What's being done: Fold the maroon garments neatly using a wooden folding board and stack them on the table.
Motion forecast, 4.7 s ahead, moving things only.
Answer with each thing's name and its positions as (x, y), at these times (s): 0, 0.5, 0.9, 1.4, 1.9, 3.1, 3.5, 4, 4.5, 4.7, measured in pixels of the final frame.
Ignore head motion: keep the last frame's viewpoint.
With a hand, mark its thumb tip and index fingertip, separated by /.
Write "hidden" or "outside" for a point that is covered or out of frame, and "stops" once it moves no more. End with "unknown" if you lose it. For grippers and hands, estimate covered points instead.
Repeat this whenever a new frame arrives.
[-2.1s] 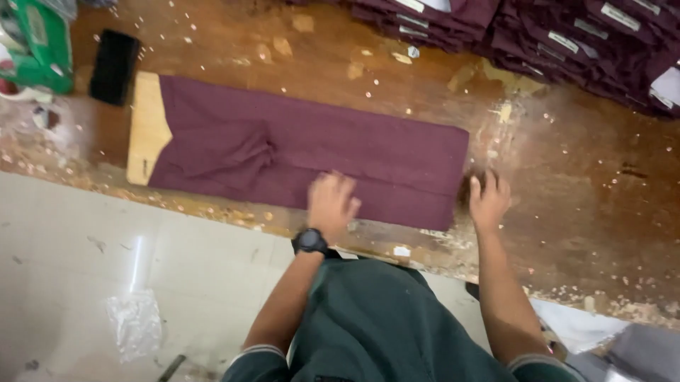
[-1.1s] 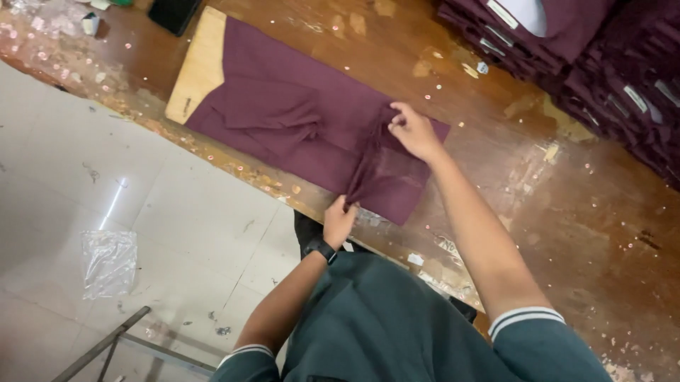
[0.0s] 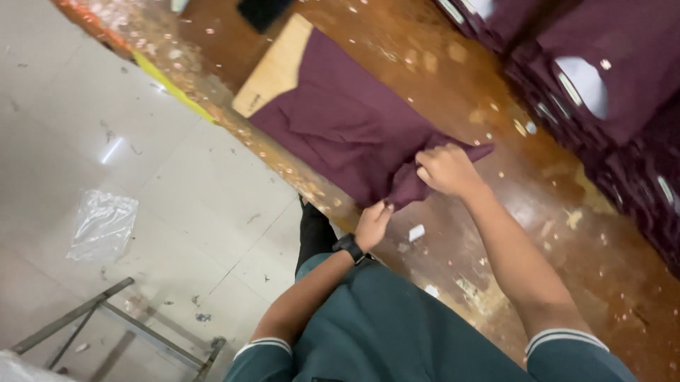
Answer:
maroon shirt: (356, 133) (332, 127) (334, 122) (332, 118) (329, 122) (329, 114) (325, 132) (400, 115) outside outside
wooden folding board: (276, 66) (276, 66) (273, 66) (359, 185) (357, 188) (494, 161) stops
left hand: (388, 207)/(394, 201) (271, 123)/(268, 126) (253, 123)/(251, 128) (289, 190)/(292, 182) (297, 186)/(288, 180) (294, 171)/(290, 172) (271, 158)/(267, 154) (359, 80)/(364, 69) outside outside
right hand: (420, 171)/(423, 167) (259, 65)/(255, 54) (327, 62)/(338, 46) (397, 126)/(387, 120) (373, 192)/(369, 190) (410, 138)/(428, 124) (359, 142)/(365, 134) (443, 109)/(475, 85) outside (516, 2)/outside

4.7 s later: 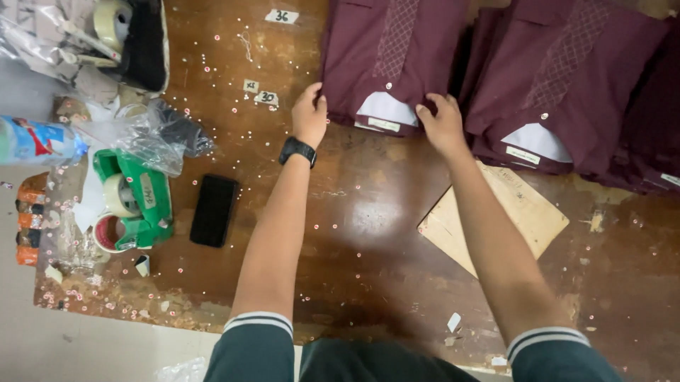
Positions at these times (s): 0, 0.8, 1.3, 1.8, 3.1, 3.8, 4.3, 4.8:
maroon shirt: (391, 58) (387, 81) stops
left hand: (323, 96)/(321, 82) (362, 335)/(365, 313) outside/(381, 366) outside outside outside outside outside
right hand: (422, 108)/(430, 95) (379, 322)/(372, 300) outside/(383, 369) outside outside outside outside outside

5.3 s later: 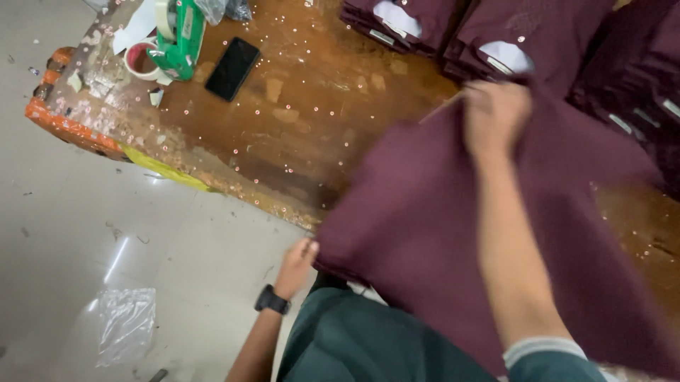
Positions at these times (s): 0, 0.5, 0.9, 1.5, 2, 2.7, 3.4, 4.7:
wooden folding board: (441, 108) (441, 108) (441, 108) (441, 108) (484, 101) (635, 276) (563, 376) (294, 139)
maroon shirt: (467, 228) (360, 147) (386, 159) stops
left hand: (315, 243)/(320, 244) (276, 138)/(268, 121) (312, 114)/(308, 96) (436, 132)/(442, 112) (436, 129)/(444, 110) (426, 140)/(442, 122) (342, 226)/(345, 208) (226, 143)/(222, 121)
right hand: (470, 101)/(469, 101) (432, 181)/(447, 166) (461, 186)/(475, 174) (533, 188)/(535, 192) (521, 160)/(527, 174) outside (567, 328)/(564, 323) (342, 212)/(350, 203)

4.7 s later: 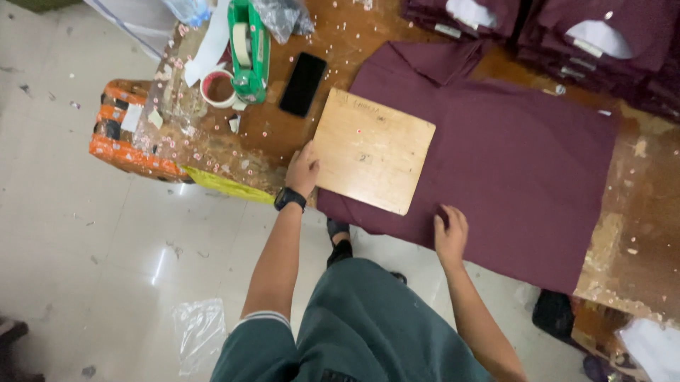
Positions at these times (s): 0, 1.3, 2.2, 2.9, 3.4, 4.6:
wooden folding board: (372, 151) (383, 126) stops
maroon shirt: (478, 164) (497, 165) (486, 157) (510, 150) (511, 154) (500, 136)
left hand: (319, 165)/(311, 144) (367, 149)/(359, 133) (421, 209)/(431, 191) (375, 193)/(361, 180) (408, 168)/(407, 147) (434, 51)/(431, 51)
right hand: (439, 219)/(446, 208) (604, 263)/(602, 260) (528, 226)/(542, 215) (540, 207)/(552, 197) (456, 183)/(457, 165) (582, 119)/(583, 112)

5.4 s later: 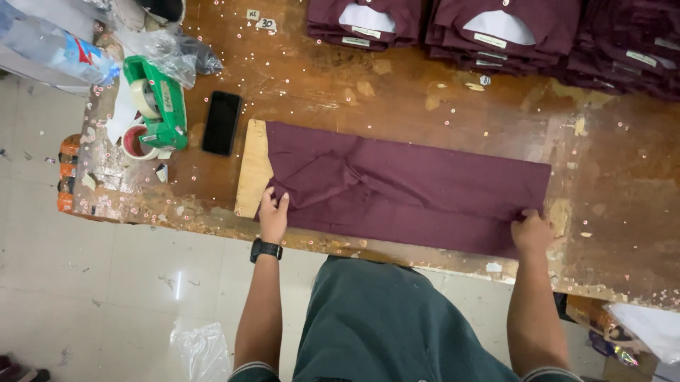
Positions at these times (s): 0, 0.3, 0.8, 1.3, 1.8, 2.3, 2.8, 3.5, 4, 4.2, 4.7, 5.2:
maroon shirt: (404, 191) (398, 196) (399, 198) (395, 199) (398, 191) (399, 196) (406, 205) (406, 205) (397, 202) (408, 202) (388, 206) (393, 207)
left hand: (287, 194)/(274, 188) (280, 194)/(276, 189) (281, 196)/(275, 184) (320, 203)/(315, 185) (389, 207)/(381, 193) (513, 220)/(517, 212) (525, 252)/(519, 236) (535, 277)/(536, 247) (536, 263)/(536, 239) (522, 246)/(514, 241) (443, 248)/(436, 244) (483, 268)/(465, 253)
right hand: (517, 223)/(524, 214) (403, 178)/(405, 167) (367, 198)/(369, 177) (369, 194)/(373, 177) (531, 197)/(542, 192) (545, 190)/(552, 180) (511, 213)/(508, 194) (530, 212)/(527, 191) (535, 179)/(536, 169) (520, 175)/(518, 162) (505, 226)/(487, 219) (505, 226)/(485, 218)

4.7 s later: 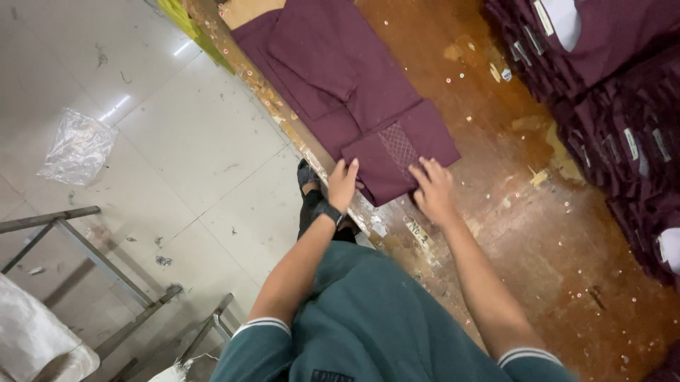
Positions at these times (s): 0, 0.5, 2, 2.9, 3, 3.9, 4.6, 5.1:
wooden folding board: (250, 10) (250, 10) outside (303, 92) (307, 97) (319, 102) (370, 159) (442, 110)
maroon shirt: (345, 101) (349, 100) (299, 35) (305, 35) (306, 38) (314, 36) (321, 25) (311, 29)
left hand: (357, 161)/(355, 161) (374, 195)/(371, 171) (229, 18)/(227, 29) (241, 74)/(238, 69) (247, 70)/(244, 67) (252, 68)/(249, 69) (260, 44)/(258, 51) (235, 20)/(233, 27)
right hand: (420, 183)/(413, 163) (420, 189)/(412, 166) outside (367, 68)/(365, 50) (361, 62)/(365, 52) (360, 103)/(364, 103) (400, 203)/(401, 206) (390, 89)/(403, 92)

